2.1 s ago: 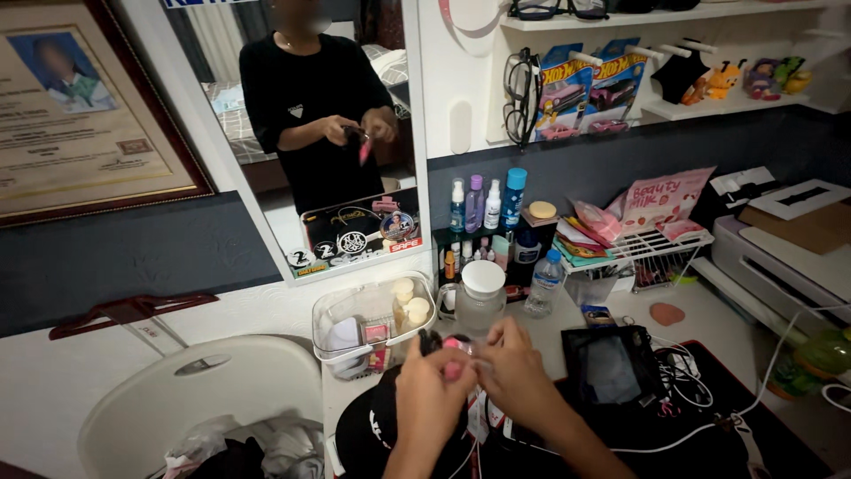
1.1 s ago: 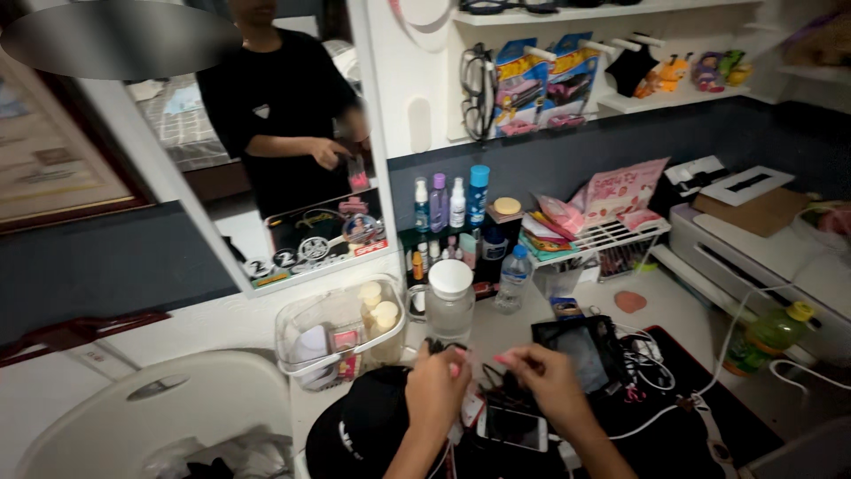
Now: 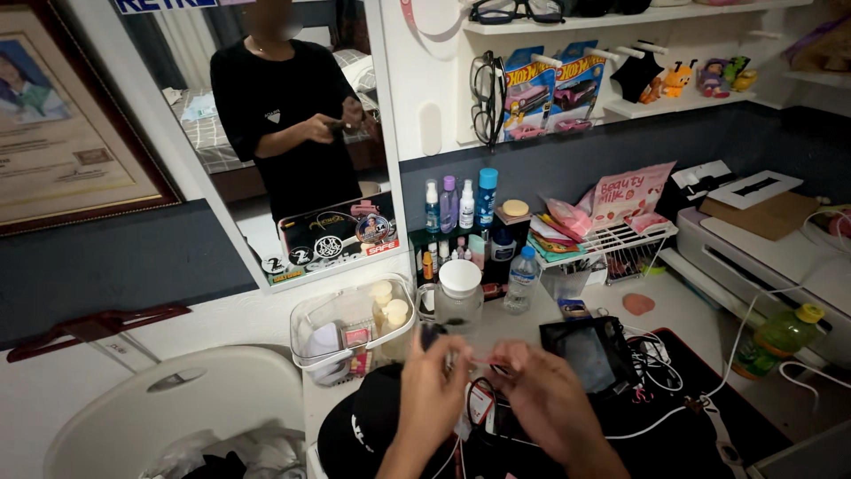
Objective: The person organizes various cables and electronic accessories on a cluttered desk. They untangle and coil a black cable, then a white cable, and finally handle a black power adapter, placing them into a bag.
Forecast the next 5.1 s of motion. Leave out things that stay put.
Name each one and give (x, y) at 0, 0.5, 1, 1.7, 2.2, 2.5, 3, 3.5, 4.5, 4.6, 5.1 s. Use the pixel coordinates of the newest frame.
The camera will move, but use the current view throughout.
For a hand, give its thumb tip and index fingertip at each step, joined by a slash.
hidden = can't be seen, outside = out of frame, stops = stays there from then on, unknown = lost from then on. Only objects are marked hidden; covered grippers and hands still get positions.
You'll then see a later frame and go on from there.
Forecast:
coiled black cable: (432, 338) (445, 363) (450, 362) (452, 379) (461, 392) (467, 386) (469, 393) (450, 368) (445, 363) (444, 357) (445, 353)
pink rubber band: (499, 369) (504, 378) hidden hidden hidden hidden hidden (497, 324) (452, 380) (445, 382) (429, 381)
left hand: (469, 350)/(464, 348) (411, 338)/(415, 319) (442, 351)/(442, 336) (404, 324)/(460, 343) (450, 354)/(466, 349) (451, 367)/(483, 376) (476, 379)/(500, 395) (455, 362)/(475, 387) (457, 383)/(457, 379) (462, 380)/(466, 372) (460, 374)/(463, 360)
right hand: (522, 356)/(512, 358) (489, 389)/(494, 339) (475, 358)/(475, 337) (458, 357)/(444, 339) (450, 360)/(426, 341) (446, 358)/(426, 337) (448, 359)/(441, 345) (496, 376)/(499, 315) (495, 386)/(519, 384) (481, 394)/(505, 394) (462, 390)/(442, 387)

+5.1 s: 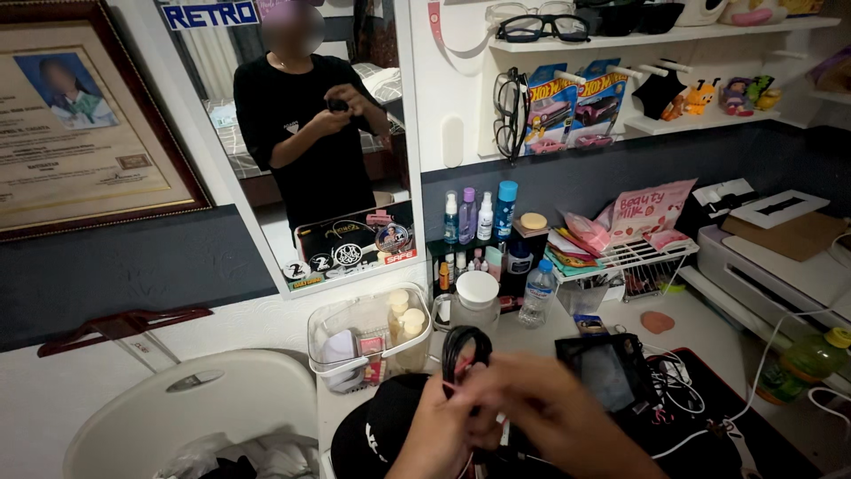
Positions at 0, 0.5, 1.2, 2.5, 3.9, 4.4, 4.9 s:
coiled black cable: (465, 361) (465, 357) (491, 398) (445, 408) hidden hidden hidden
pink rubber band: (456, 386) (465, 394) (476, 403) (442, 416) hidden hidden hidden
white charging cable with round puck: hidden hidden hidden outside outside (487, 444) (492, 426)
left hand: (481, 382)/(484, 369) (472, 360)/(486, 357) (485, 419)/(478, 361) (463, 437)/(452, 406) (457, 478)/(457, 467) (478, 454)/(471, 450) (483, 418)/(480, 414)
right hand: (489, 395)/(468, 392) (477, 426)/(463, 424) (517, 413)/(499, 352) (452, 418)/(443, 418) unknown

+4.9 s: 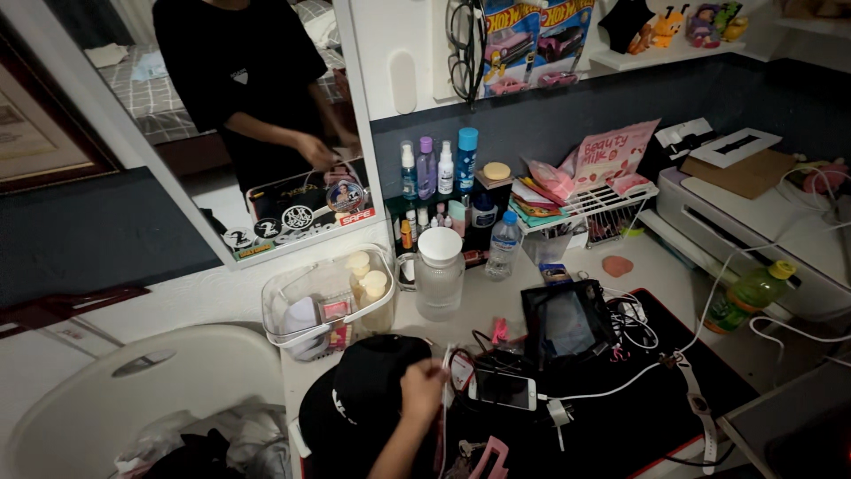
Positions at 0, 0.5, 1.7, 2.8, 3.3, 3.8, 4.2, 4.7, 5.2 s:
white charging cable with round puck: (444, 386) (418, 393) (421, 401) outside outside outside (299, 477) outside outside
left hand: (445, 372)/(443, 367) (431, 354)/(438, 350) (442, 372)/(445, 362) (359, 307)/(394, 307) (436, 404)/(447, 452) (288, 319)/(374, 302) (308, 320)/(354, 288) (403, 365)/(433, 368) (311, 361)/(389, 313)
right hand: (575, 458)/(583, 435) (484, 373)/(476, 363) (479, 360)/(478, 325) (422, 476)/(407, 458) (452, 385)/(453, 380) (448, 406)/(448, 407) (438, 422)/(431, 423) (436, 385)/(436, 380) (420, 398)/(425, 404)

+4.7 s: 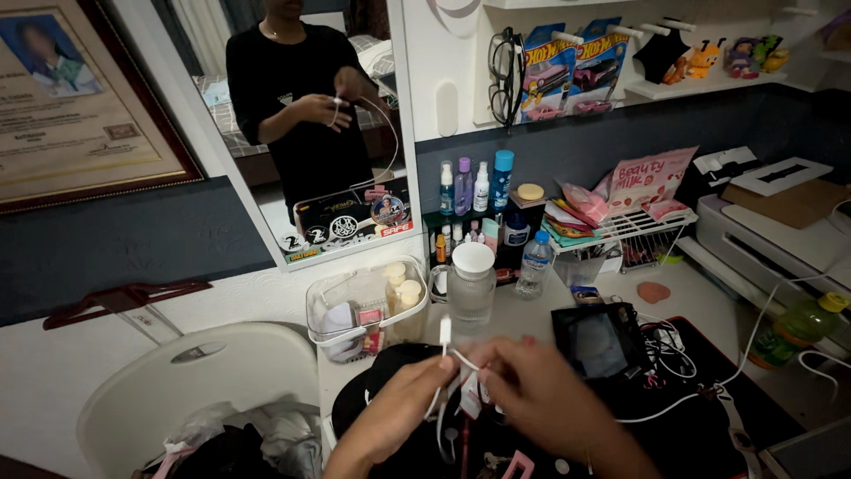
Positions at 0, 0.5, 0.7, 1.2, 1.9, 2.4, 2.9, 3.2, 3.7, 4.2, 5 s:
white charging cable with round puck: (447, 373) (397, 380) (406, 387) (432, 392) (447, 416) (412, 330) (394, 350) (420, 407) (401, 351) (414, 358) (399, 458)
left hand: (449, 359)/(475, 367) (385, 334)/(450, 301) (394, 364)/(457, 388) (442, 368)/(474, 360) (431, 400)/(495, 397) (387, 297)/(410, 255) (394, 315)/(452, 300) (433, 367)/(464, 367) (381, 302)/(415, 310) (406, 327)/(422, 347) (392, 423)/(419, 427)
right hand: (481, 377)/(479, 374) (460, 396)/(464, 403) (462, 367)/(457, 376) (472, 342)/(472, 344) (457, 374)/(454, 363) (449, 383)/(443, 344) (445, 423)/(445, 439) (478, 324)/(490, 309) (428, 408)/(441, 365) (428, 386)/(431, 334) (416, 454)/(400, 469)

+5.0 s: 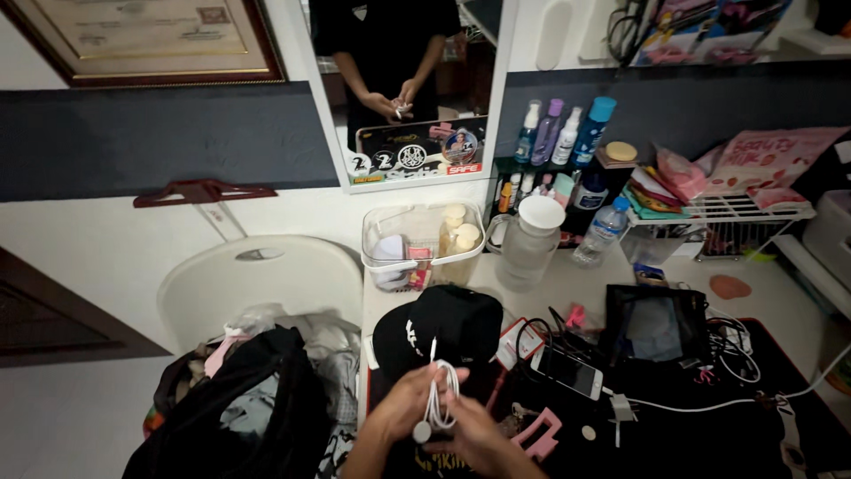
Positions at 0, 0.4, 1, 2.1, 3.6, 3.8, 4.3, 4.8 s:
white charging cable with round puck: (440, 395) (442, 409) (438, 420) (437, 426) (563, 401) (563, 401) hidden hidden
thick black power cord: (548, 335) (548, 335) (548, 335) (548, 335) (686, 313) (743, 240) (827, 308) (796, 242)
white charger plug: (621, 407) (621, 407) (621, 407) (621, 407) (722, 373) outside outside hidden
left hand: (433, 361)/(458, 371) (443, 388)/(448, 401) (434, 392)/(452, 400) (428, 412)/(421, 402) (624, 339)/(603, 281) (641, 287)/(625, 278) (794, 168)/(826, 198) (783, 128)/(827, 156)
right hand: (450, 393)/(433, 403) (427, 416)/(439, 437) (448, 417)/(434, 426) (447, 431)/(450, 428) (739, 331)/(712, 331) outside outside (699, 424)/(681, 411)

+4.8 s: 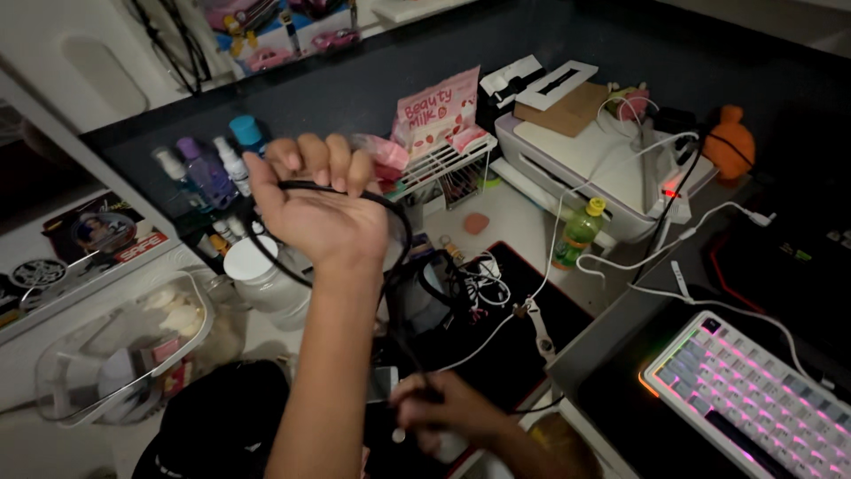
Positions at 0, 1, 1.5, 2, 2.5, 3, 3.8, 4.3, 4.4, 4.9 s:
thick black power cord: (388, 220) (393, 291) (383, 349) (472, 307) outside outside (443, 312) (115, 443) outside outside
white charger plug: hidden hidden (527, 450) (603, 453) outside outside outside (293, 471) outside outside
left hand: (244, 150)/(293, 166) (327, 334)/(332, 323) (274, 332)/(289, 320) (336, 313)/(353, 315) (622, 366)/(634, 375) outside (302, 353)/(311, 379) outside outside outside
right hand: (408, 415)/(398, 406) (478, 342)/(495, 343) (494, 372)/(503, 409) (608, 376)/(588, 408) outside unknown

